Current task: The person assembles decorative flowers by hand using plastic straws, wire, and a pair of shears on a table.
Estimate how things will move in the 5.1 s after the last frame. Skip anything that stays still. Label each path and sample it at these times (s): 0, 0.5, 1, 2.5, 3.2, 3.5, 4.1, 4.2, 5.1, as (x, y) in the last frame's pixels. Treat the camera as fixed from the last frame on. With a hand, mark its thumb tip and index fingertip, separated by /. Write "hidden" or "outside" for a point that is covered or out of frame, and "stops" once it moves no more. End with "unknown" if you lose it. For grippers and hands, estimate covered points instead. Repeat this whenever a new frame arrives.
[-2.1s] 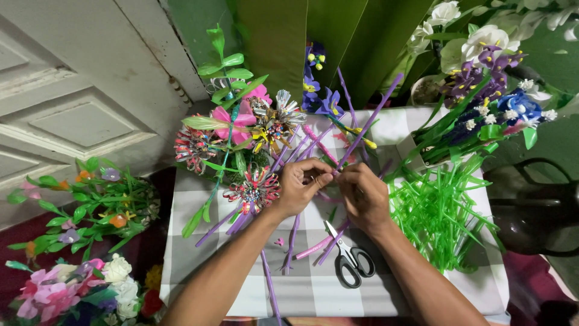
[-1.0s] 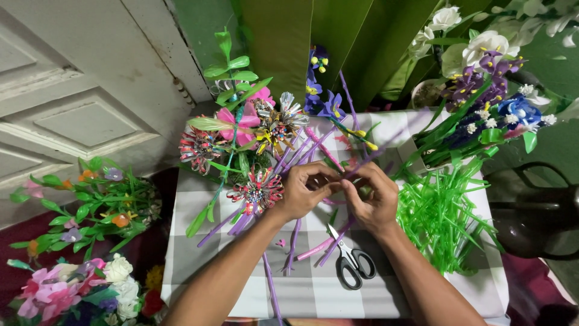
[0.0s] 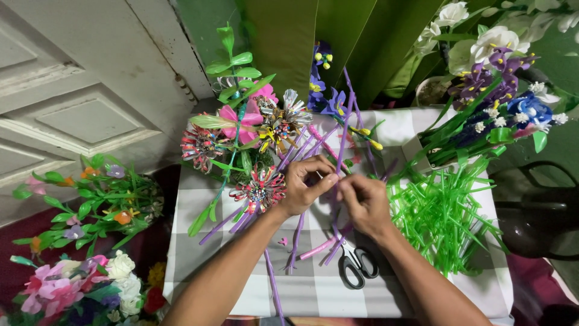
long purple straw-wrapped stem: (341, 160) (342, 165) (350, 162) (351, 164) (347, 159) (346, 154) (349, 156) (350, 158) (353, 154)
left hand: (339, 175)/(337, 180) (341, 179)/(340, 182) (344, 179)/(343, 183) (351, 180)/(349, 183) (345, 177)/(341, 176) (344, 175)/(339, 175) (348, 180)/(343, 178) (350, 181)/(344, 178) (346, 176)/(342, 172)
right hand: (341, 182)/(336, 195) (346, 175)/(344, 174) (348, 173)/(346, 175) (348, 178)/(349, 177) (344, 173)/(340, 179) (349, 176)/(341, 171) (346, 174)/(349, 169) (348, 174)/(351, 163) (352, 170)/(352, 184)

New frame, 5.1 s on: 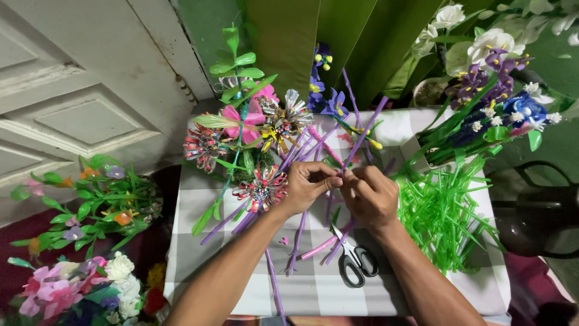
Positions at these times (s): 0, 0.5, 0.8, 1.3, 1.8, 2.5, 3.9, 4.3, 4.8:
long purple straw-wrapped stem: (351, 156) (349, 162) (345, 161) (340, 167) (341, 166) (354, 170) (338, 178) stops
left hand: (344, 177)/(340, 173) (344, 179)/(341, 179) (344, 183)/(342, 181) (350, 187)/(347, 182) (350, 187)/(346, 183) (353, 194)/(347, 182) (342, 174)/(345, 179) stops
right hand: (350, 171)/(350, 185) (343, 178)/(343, 178) (341, 178)/(341, 176) (348, 176)/(348, 178) (345, 180)/(347, 178) (351, 180)/(356, 168) (347, 169)/(349, 162) (345, 172)/(346, 171) (341, 174)/(339, 175)

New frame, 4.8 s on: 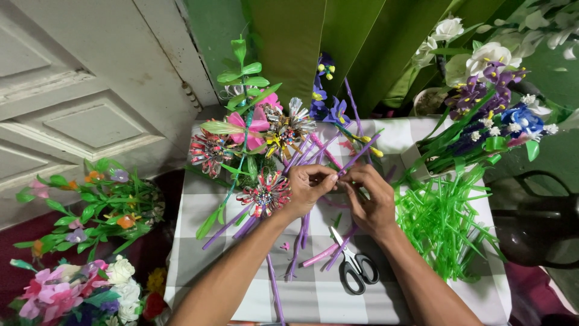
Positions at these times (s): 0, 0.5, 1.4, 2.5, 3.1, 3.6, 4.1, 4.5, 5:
long purple straw-wrapped stem: (335, 181) (333, 182) (340, 187) (330, 214) (337, 199) (348, 187) (351, 161) (344, 149) (339, 130)
left hand: (340, 175)/(341, 175) (341, 177)/(343, 174) (345, 186)/(346, 182) (334, 163)/(336, 165) (334, 168)/(335, 162) (349, 194)/(349, 195) (349, 181)/(343, 180) (343, 174)/(337, 174) (339, 169)/(339, 166)
right hand: (341, 179)/(339, 180) (356, 175)/(348, 174) (356, 174)/(354, 169) (334, 182)/(328, 184) (346, 175)/(338, 172) (383, 163)/(376, 152) (347, 177)/(350, 162) (345, 178)/(347, 169) (333, 183)/(340, 174)

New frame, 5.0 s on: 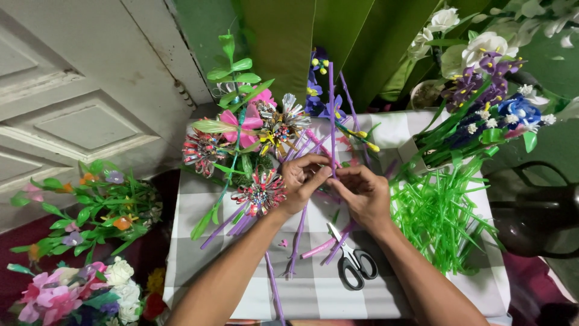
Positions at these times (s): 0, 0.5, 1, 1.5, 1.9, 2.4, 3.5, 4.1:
long purple straw-wrapped stem: (333, 127) (323, 130) (344, 130) (361, 138) (375, 118) (390, 118) (405, 122) (385, 113)
left hand: (334, 167)/(334, 163) (330, 162)/(328, 155) (332, 163)/(328, 154) (337, 176)/(333, 157) (343, 178)/(342, 185) (338, 174)/(338, 181) (341, 179)/(341, 175) (344, 179)/(339, 172)
right hand: (328, 181)/(335, 172) (332, 185)/(330, 171) (330, 181)/(328, 176) (345, 171)/(344, 173) (346, 171)/(345, 174) (344, 174)/(343, 177) (345, 173)/(346, 173) (344, 172)/(353, 186)

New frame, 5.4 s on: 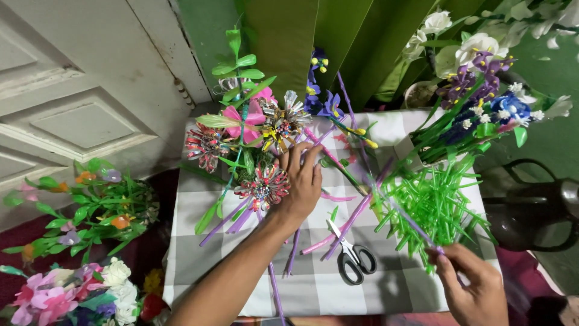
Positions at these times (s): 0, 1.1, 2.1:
long purple straw-wrapped stem: (395, 206) (344, 184) (353, 184)
left hand: (320, 163)/(321, 147) (342, 191)/(347, 201) (341, 179)/(345, 179)
right hand: (438, 256)/(427, 257) (369, 242)/(368, 229) (357, 271)/(367, 256)

